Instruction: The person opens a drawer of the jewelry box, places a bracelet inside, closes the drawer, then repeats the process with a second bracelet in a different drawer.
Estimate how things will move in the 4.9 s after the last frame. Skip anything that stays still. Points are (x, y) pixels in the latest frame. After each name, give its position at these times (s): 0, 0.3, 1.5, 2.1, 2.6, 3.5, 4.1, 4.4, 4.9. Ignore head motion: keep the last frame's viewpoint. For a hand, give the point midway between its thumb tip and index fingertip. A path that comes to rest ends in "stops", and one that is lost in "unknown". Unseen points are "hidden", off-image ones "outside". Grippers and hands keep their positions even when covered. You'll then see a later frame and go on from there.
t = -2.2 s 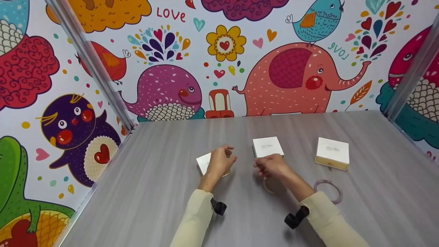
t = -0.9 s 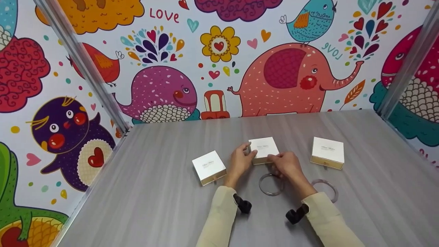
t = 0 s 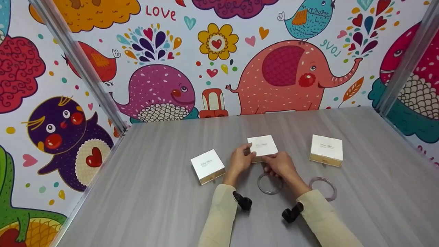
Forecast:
right hand: (263, 165) (264, 165) (265, 168) (266, 169) (267, 171) (269, 174) (271, 175) (271, 176) (271, 179)

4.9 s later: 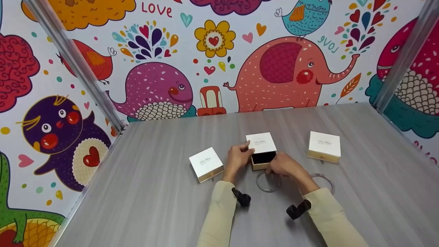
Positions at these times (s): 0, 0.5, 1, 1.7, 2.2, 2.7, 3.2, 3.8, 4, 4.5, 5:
translucent purple bangle bracelet: (268, 181) (268, 181) (268, 181) (268, 181) (268, 181) (268, 181) (268, 181) (273, 190) (272, 190) (273, 186) (271, 176)
right hand: (269, 176) (270, 178) (272, 180) (274, 181) (278, 181) (281, 184) (281, 187) (282, 191) (281, 190) (283, 186) (282, 178)

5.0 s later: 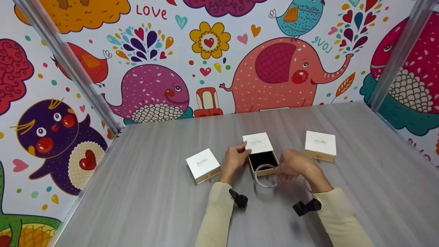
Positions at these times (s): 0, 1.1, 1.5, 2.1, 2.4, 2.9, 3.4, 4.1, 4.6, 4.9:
translucent purple bangle bracelet: (266, 176) (264, 160) stops
right hand: (279, 177) (276, 168) (275, 168) (275, 167) (274, 165) (274, 164) (274, 165) (271, 167) (270, 176) (268, 180)

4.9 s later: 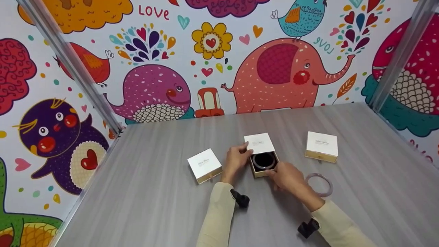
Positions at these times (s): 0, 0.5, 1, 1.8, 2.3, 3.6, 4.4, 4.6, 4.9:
right hand: (269, 181) (267, 183) (265, 182) (265, 181) (266, 179) (264, 175) (264, 172) stops

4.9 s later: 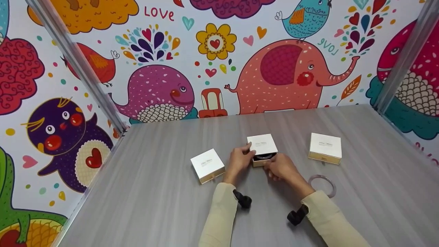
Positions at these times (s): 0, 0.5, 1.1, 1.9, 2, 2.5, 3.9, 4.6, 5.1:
right hand: (265, 172) (264, 169) (263, 167) (263, 167) (263, 167) (262, 166) (263, 166) (279, 163) (304, 149)

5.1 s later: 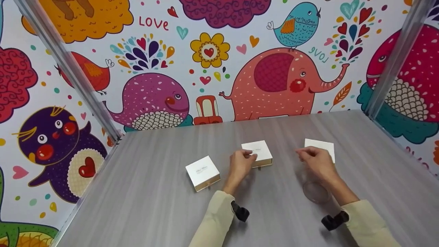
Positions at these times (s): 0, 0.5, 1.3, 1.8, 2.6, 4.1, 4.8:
left hand: (254, 157) (274, 160) (297, 167) (308, 171) (316, 171) unknown
right hand: (297, 155) (318, 148) (333, 147) (327, 145) (324, 148) stops

